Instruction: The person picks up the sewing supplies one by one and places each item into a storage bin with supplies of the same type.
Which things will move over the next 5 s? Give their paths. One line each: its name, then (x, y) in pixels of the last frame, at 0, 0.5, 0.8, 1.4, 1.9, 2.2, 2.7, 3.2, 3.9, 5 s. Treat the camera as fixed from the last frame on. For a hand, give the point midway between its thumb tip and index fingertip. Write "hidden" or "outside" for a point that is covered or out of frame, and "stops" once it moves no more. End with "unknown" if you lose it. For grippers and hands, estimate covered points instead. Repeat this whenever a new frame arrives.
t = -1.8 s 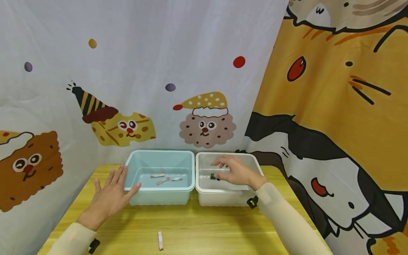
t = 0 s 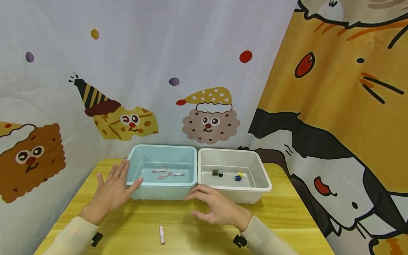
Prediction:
small pink and white sewing clip: (162, 234) (162, 234) (162, 234) (162, 234) (162, 234) (162, 234) (163, 236) (165, 236) (168, 236) (169, 212)
right hand: (188, 209) (179, 222) (176, 226) (164, 238) (158, 243) (160, 242) (162, 241) (163, 241) (166, 239) (169, 216)

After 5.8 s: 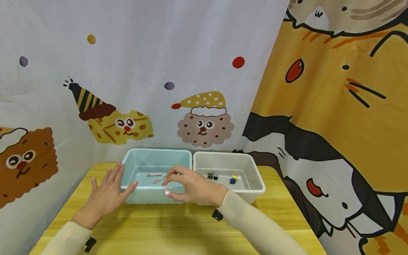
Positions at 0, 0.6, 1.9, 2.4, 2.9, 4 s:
small pink and white sewing clip: (167, 189) (169, 173) (175, 160) (177, 159) (180, 179) (180, 179)
right hand: (166, 193) (167, 176) (174, 162) (176, 160) (178, 161) (178, 163)

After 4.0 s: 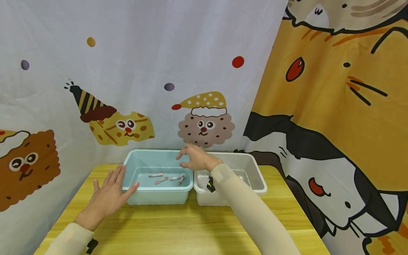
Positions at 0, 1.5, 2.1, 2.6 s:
right hand: (179, 164) (190, 178) (197, 182) (204, 184)

